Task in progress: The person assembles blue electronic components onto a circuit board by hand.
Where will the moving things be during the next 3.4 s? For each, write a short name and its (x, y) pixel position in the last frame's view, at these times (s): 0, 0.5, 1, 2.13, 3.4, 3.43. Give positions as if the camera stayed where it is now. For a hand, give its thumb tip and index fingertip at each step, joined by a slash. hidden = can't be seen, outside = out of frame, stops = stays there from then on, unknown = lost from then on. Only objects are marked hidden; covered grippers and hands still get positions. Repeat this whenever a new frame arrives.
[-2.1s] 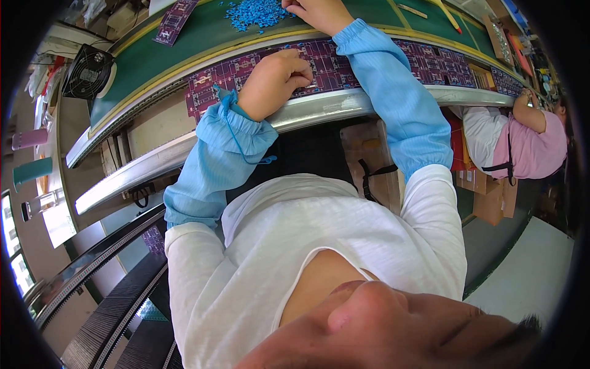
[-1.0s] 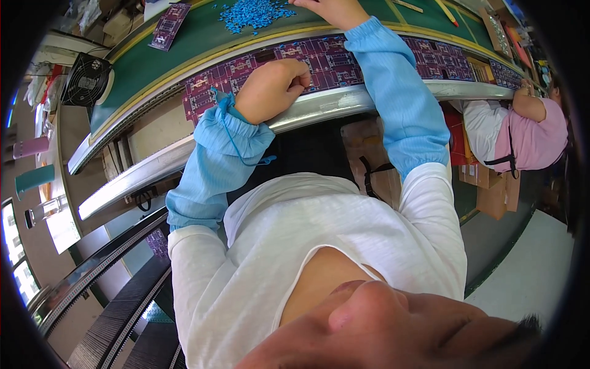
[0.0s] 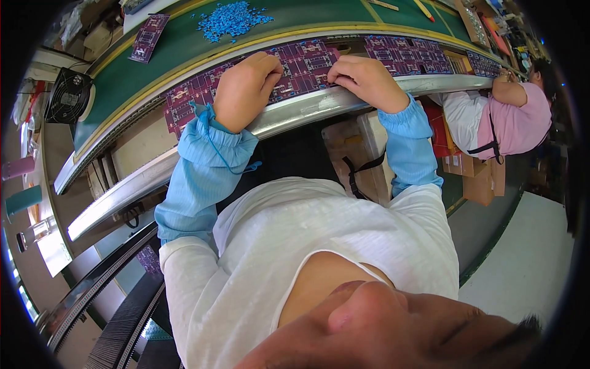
purple circuit board panel: (301, 67) (301, 67) (302, 67) (405, 54) (418, 55) (418, 55)
purple circuit board panel: (206, 96) (206, 96) (206, 96) (212, 97) (237, 88) (237, 88)
left hand: (278, 76)/(277, 71) (276, 75)/(276, 71) (256, 71)/(256, 67) (187, 108)/(184, 100) (246, 57)/(261, 51) (247, 60)/(262, 53)
right hand: (336, 81)/(333, 78) (335, 80)/(332, 79) (294, 115)/(282, 97) (401, 66)/(400, 64) (248, 19)/(218, 35) (246, 21)/(217, 37)

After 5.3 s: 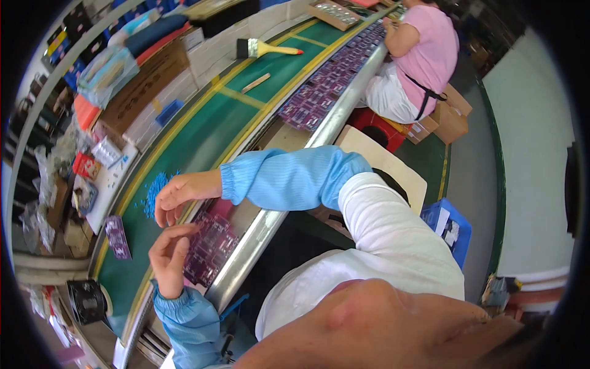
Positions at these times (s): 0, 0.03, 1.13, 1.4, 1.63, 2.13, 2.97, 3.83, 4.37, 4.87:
left hand: (187, 241)/(190, 231) (179, 238)/(181, 228) (151, 209)/(149, 212) (149, 210)/(147, 208) (150, 207)/(149, 204) (176, 236)/(176, 230) (177, 245)/(175, 236) (155, 220)/(153, 220) stops
right hand: (162, 207)/(165, 224) (161, 203)/(163, 217) (170, 194)/(166, 187) (166, 185)/(164, 184) (170, 176)/(164, 175) (173, 176)/(167, 175) (173, 192)/(170, 191) (181, 214)/(179, 212) stops

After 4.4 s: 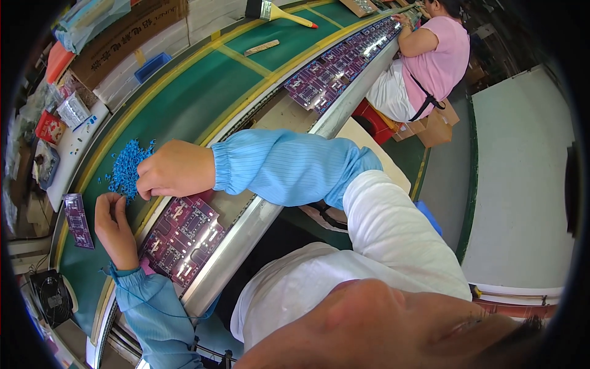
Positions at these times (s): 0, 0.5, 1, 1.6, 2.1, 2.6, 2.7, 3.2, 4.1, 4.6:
left hand: (118, 199)/(117, 201) (117, 200)/(117, 198) (112, 210)/(113, 210) (129, 214)/(128, 213) (135, 226)/(138, 222) (143, 235)/(140, 227) (143, 235)/(140, 226) (146, 234)/(142, 228) (146, 237)/(142, 228) (142, 234)/(138, 227)
right hand: (154, 199)/(152, 199) (155, 198)/(153, 197) (154, 200)/(152, 198) (164, 200)/(160, 200) (169, 203)/(168, 203) (172, 202)/(167, 203) (170, 201)/(165, 201) (162, 167)/(153, 169) (174, 188)/(168, 187) (173, 190)/(168, 190)

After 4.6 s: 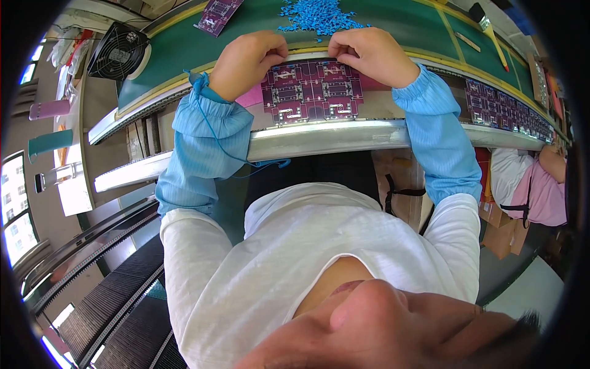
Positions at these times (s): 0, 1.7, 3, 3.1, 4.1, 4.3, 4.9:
left hand: (277, 61)/(281, 53) (300, 117)/(304, 112) (289, 15)/(292, 9) (289, 15)/(291, 9) (283, 115)/(285, 108) stops
right hand: (337, 56)/(334, 53) (346, 18)/(348, 9) (352, 9)/(348, 4) (351, 9)/(348, 4) (354, 10)/(357, 7) (357, 13)/(361, 11) (340, 66)/(337, 62)

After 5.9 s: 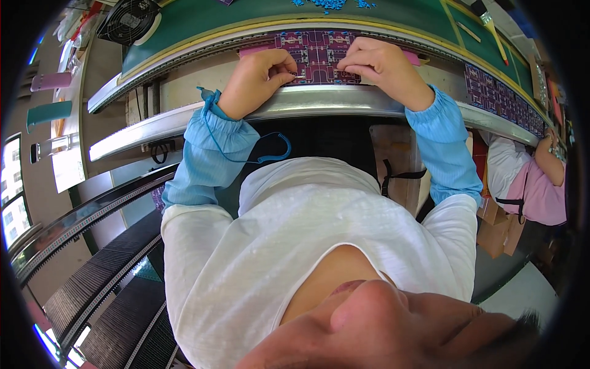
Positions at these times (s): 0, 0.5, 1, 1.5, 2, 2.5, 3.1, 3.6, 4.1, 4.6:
purple circuit board panel: (318, 57) (318, 57) (318, 57) (318, 57) (315, 57) (373, 59) (444, 66) (470, 95) stops
purple circuit board panel: hidden hidden hidden hidden hidden hidden hidden (148, 233) (160, 205) (168, 191)
left hand: (290, 80)/(291, 70) (289, 79)/(291, 71) (288, 81)/(292, 73) (269, 49)/(268, 45) (271, 52)/(270, 48) (262, 55)/(260, 53) (264, 54)/(263, 46) (170, 142)/(167, 140) (182, 191)/(176, 194) (163, 193)/(160, 196)
right hand: (347, 71)/(341, 66) (357, 74)/(357, 68) (352, 79)/(349, 76) (357, 80)/(353, 75) (346, 85)/(339, 73) (309, 99)/(314, 83) (413, 77)/(412, 72) (450, 74)/(450, 70) (242, 130)/(209, 111) (231, 119)/(195, 95)

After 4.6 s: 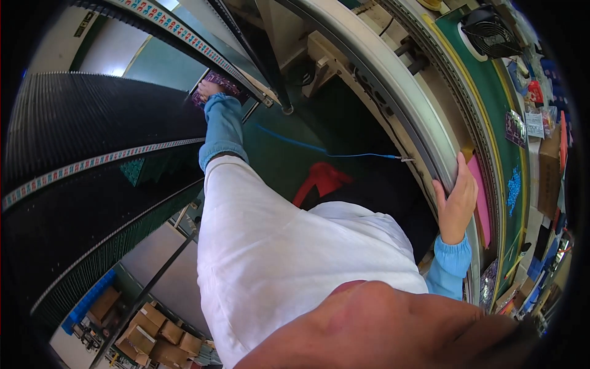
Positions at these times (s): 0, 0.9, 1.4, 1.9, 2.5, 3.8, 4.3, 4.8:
purple circuit board panel: (216, 89) (220, 94) (225, 100) (234, 107) (232, 108) (230, 112) (332, 156) (506, 264)
purple circuit board panel: hidden hidden hidden hidden hidden hidden (320, 148) (481, 205)
left hand: (206, 84)/(199, 83) (210, 77)/(204, 80) (225, 82)/(218, 87) (235, 124)/(225, 125) (229, 127)/(237, 126) (235, 138)/(235, 137) (287, 151)/(292, 140) (486, 178)/(485, 174)
right hand: (438, 182)/(463, 154) (441, 183)/(462, 154) (439, 178)/(463, 153) (439, 176)/(463, 154) (437, 170)/(461, 150) (438, 169)/(462, 151) (428, 210)/(444, 194) (488, 221)/(487, 211)

